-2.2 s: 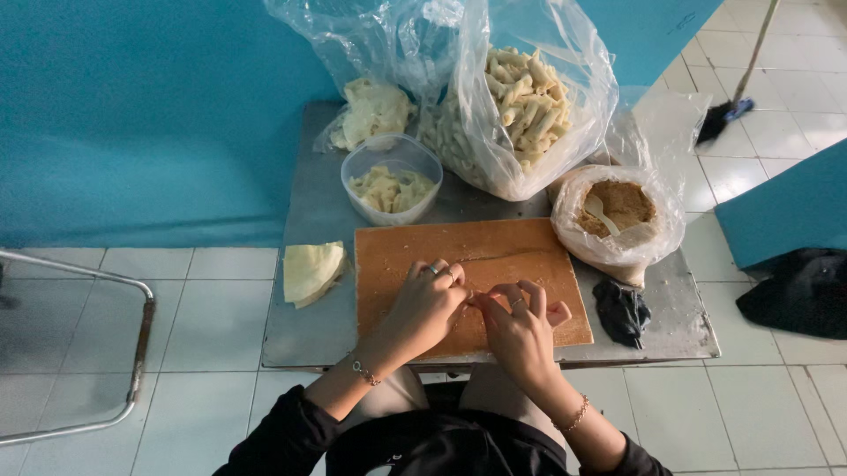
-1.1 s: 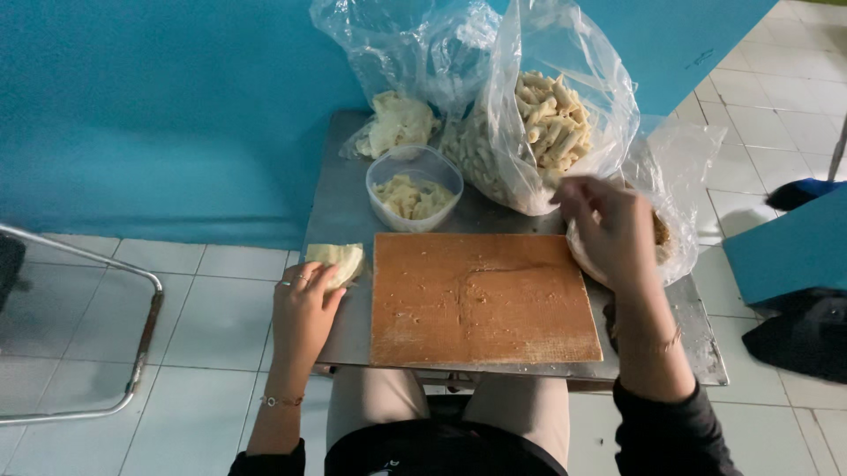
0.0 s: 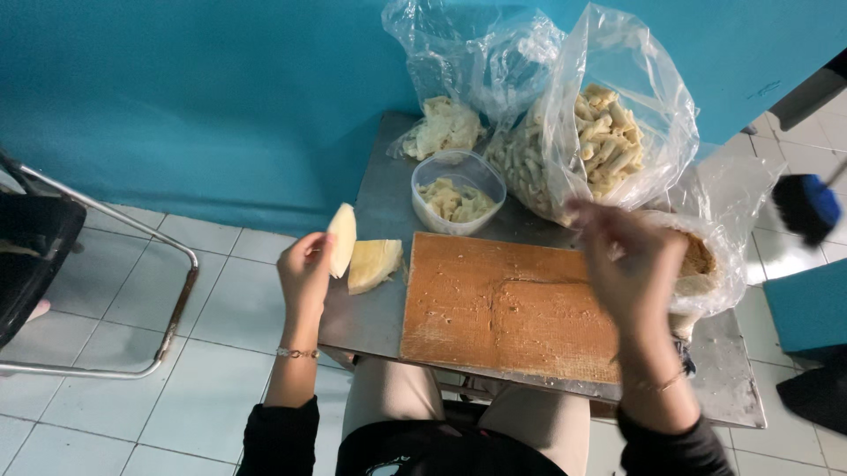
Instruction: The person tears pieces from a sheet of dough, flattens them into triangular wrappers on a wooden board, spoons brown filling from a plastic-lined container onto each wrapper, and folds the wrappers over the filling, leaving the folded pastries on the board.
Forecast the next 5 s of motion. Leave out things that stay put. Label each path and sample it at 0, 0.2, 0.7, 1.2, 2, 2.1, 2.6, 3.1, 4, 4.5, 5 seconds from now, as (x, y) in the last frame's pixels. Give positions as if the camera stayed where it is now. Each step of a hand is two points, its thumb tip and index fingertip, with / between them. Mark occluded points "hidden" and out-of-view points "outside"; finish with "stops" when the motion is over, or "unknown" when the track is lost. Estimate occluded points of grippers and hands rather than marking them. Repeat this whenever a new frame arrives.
stack of triangular dough wrappers: (343, 239) (389, 246) (517, 311) (525, 319) (522, 313) (522, 313) (520, 325) (509, 326) (384, 266) stops
triangular dough wrapper: hidden hidden hidden hidden hidden hidden hidden (540, 325) (563, 313) (526, 325) (527, 334)
left hand: (335, 229)/(333, 229) (374, 261)/(373, 256) (501, 324)/(512, 319) (508, 335)/(519, 344) (515, 346)/(519, 330) (512, 348)/(519, 328) (525, 352)/(517, 340) (502, 337)/(499, 332) (425, 304)/(427, 288) (498, 337)/(510, 320) (506, 346)/(515, 329)
right hand: (590, 216)/(577, 206) (482, 278)/(456, 269) (542, 318)/(540, 293) (535, 347)/(540, 329) (532, 344)/(539, 330) (531, 347)/(537, 330) (532, 351)/(533, 337) (551, 323)/(546, 318) (580, 321)/(581, 310) (524, 348)/(525, 336) (533, 346)/(534, 336)

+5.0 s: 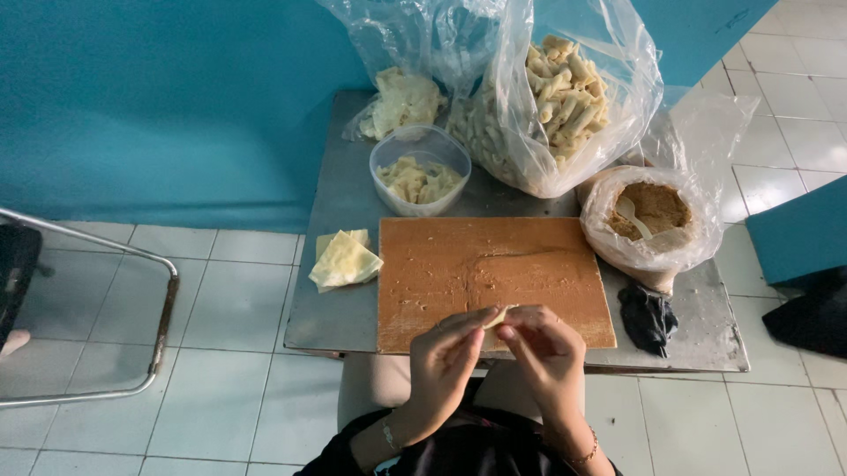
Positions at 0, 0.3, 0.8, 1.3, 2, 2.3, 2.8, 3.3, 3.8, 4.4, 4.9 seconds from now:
left hand: (477, 333)/(486, 314) (463, 306)/(474, 286) (484, 312)/(482, 289) (500, 335)/(500, 325) (500, 348)/(501, 338) (494, 338)/(483, 324) (489, 332)/(480, 325) (488, 331)/(471, 322) (484, 327)/(465, 330) (479, 325)/(463, 329) (490, 331)/(470, 329)
right hand: (505, 329)/(506, 318) (507, 312)/(503, 312) (518, 327)/(508, 322) (516, 328)/(510, 323) (517, 343)/(534, 323) (502, 338)/(527, 321) (498, 333)/(526, 320) (497, 331)/(532, 327) (490, 330)/(528, 326) (496, 335)/(494, 324) (499, 341)/(499, 325)

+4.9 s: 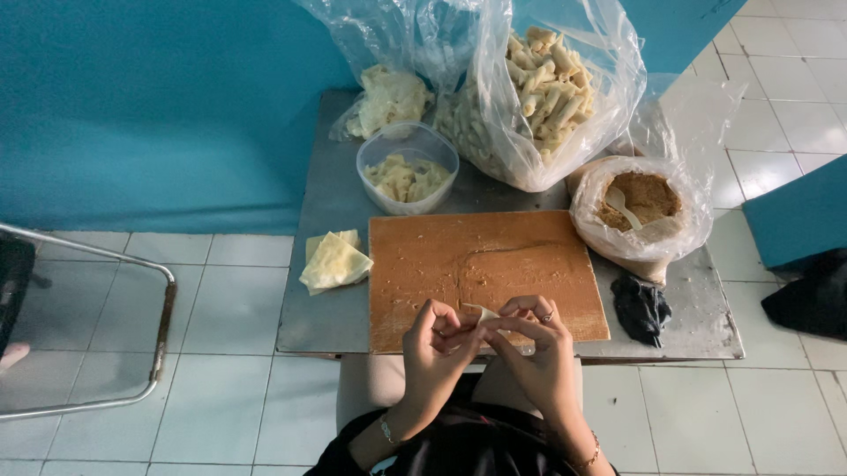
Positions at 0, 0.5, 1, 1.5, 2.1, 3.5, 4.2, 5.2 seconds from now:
triangular dough wrapper: (484, 315) (481, 312) (477, 312) (472, 322) (466, 308) (537, 296) (549, 307) (558, 305)
triangular dough wrapper: hidden hidden hidden hidden hidden (346, 310) (442, 277) (499, 315)
left hand: (479, 329)/(458, 327) (476, 327)/(462, 328) (475, 328)/(455, 325) (466, 324)/(447, 327) (478, 331)/(467, 330) (376, 298)/(361, 286) (453, 281)/(453, 263) (515, 344)/(500, 308)
right hand: (487, 339)/(487, 323) (488, 334)/(489, 322) (485, 335)/(485, 323) (483, 331)/(485, 327) (482, 331)/(487, 318) (552, 307)/(557, 307) (587, 312)/(583, 304) (592, 307)/(595, 289)

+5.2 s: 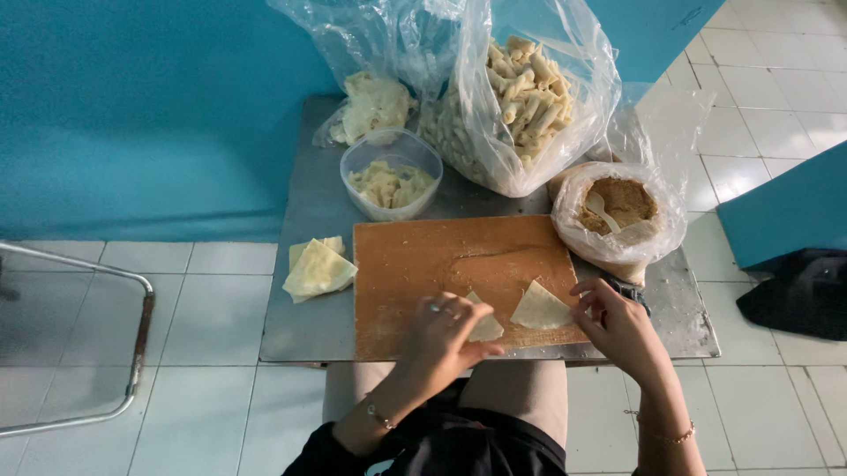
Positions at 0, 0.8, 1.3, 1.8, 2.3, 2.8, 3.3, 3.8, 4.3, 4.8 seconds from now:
stack of triangular dough wrappers: (319, 270) (321, 275) (398, 293) (434, 320) (428, 331) (347, 322) (390, 323) (399, 345) (345, 339) (396, 317)
triangular dough wrapper: (482, 320) (461, 327) stops
triangular dough wrapper: hidden hidden hidden hidden (460, 296) (388, 294) stops
triangular dough wrapper: hidden hidden hidden hidden hidden hidden hidden (434, 315) (442, 202) (430, 256)
left hand: (500, 348)/(484, 313) (317, 278)/(296, 272) (408, 316)/(385, 270) (433, 328)/(412, 292) (425, 336)/(404, 296) (336, 327)/(314, 301) (401, 336)/(377, 298) (402, 351)/(389, 300) (341, 344)/(330, 305) (398, 327)/(376, 290)
right hand: (574, 310)/(577, 292) (452, 324)/(447, 310) (415, 326)/(415, 302) (454, 325)/(451, 315) (480, 286)/(473, 288) (403, 312)/(400, 304) (419, 342)/(412, 328) (447, 299)/(438, 301) (451, 227)/(445, 219) (425, 329)/(418, 304)

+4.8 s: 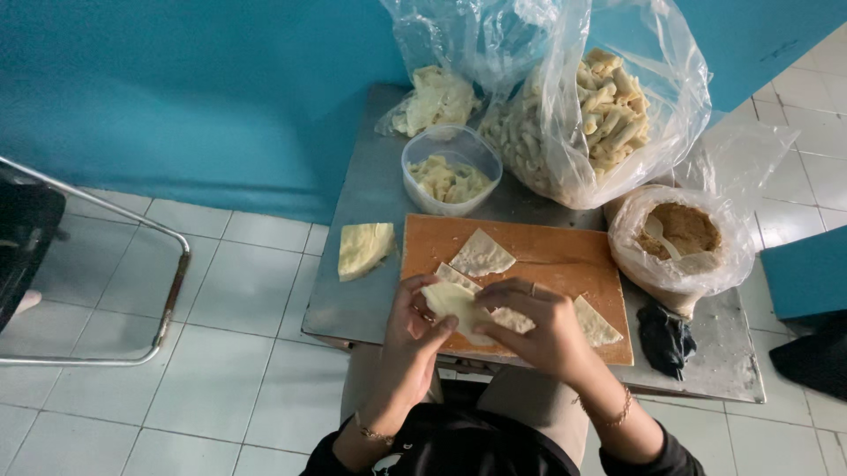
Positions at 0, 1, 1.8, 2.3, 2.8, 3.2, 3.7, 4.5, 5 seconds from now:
stack of triangular dough wrappers: (457, 308) (458, 311) (377, 238) (369, 247) stops
triangular dough wrapper: (454, 278) (454, 278) (454, 278) (454, 278) (464, 287) (471, 292) (459, 299) stops
triangular dough wrapper: hidden (539, 273) (553, 266) stops
white plastic spoon: (659, 235) (659, 235) (659, 235) (663, 231) (681, 217) (682, 233) (695, 233) (479, 293) (479, 290)
left hand: (455, 318)/(437, 279) (453, 329)/(438, 283) (370, 232)/(359, 235) (380, 260)/(358, 253) (450, 307)/(433, 294) (453, 295)/(446, 287) (443, 303)/(434, 282) (425, 300)/(428, 291) (429, 300)/(430, 290)
right hand: (482, 324)/(480, 298) (573, 275)/(554, 265) (577, 293)/(578, 280) (676, 253)/(693, 249) (708, 226)/(712, 218) (732, 232)/(724, 227) (762, 249)/(751, 242) (523, 297)/(511, 286) (525, 297)/(510, 285)

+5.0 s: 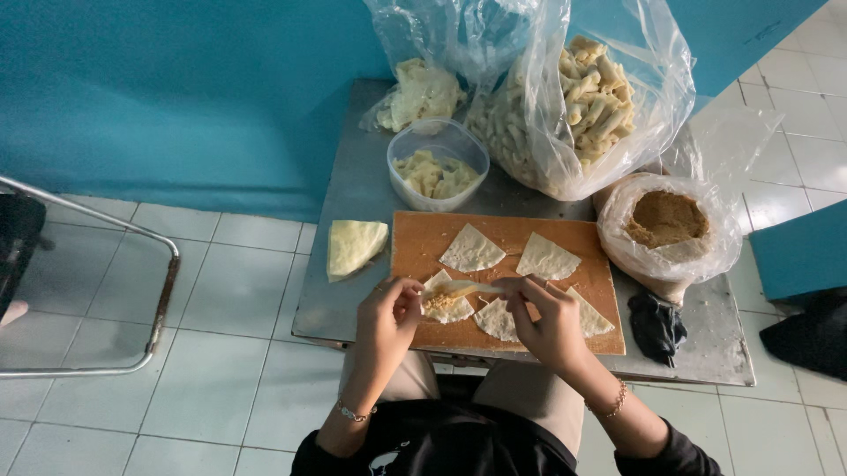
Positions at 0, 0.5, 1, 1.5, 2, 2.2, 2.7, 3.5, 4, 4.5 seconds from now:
triangular dough wrapper: (496, 319) (496, 319) (496, 319) (496, 319) (514, 318) (514, 318) (513, 320) (512, 321) (505, 321) (505, 321)
white plastic spoon: (468, 287) (493, 288) (527, 324) (656, 251) (674, 221) (695, 229) (542, 317) (677, 261) (664, 230) (664, 230)
left hand: (419, 299)/(419, 289) (433, 317)/(424, 291) (462, 314)/(449, 301) (490, 322)/(481, 314) (497, 323)/(495, 313) (497, 320)/(496, 306) (495, 317)/(495, 300) (489, 321)/(486, 302) (482, 337)/(482, 326) (419, 330)/(416, 324)
right hand: (515, 292)/(499, 281) (544, 286)/(530, 282) (589, 360)/(571, 344) (713, 282)/(700, 279) (741, 228)/(725, 221) (760, 247)/(748, 242) (601, 340)/(589, 326) (742, 309)/(731, 298) (573, 236)/(554, 217) (391, 157)/(412, 169)

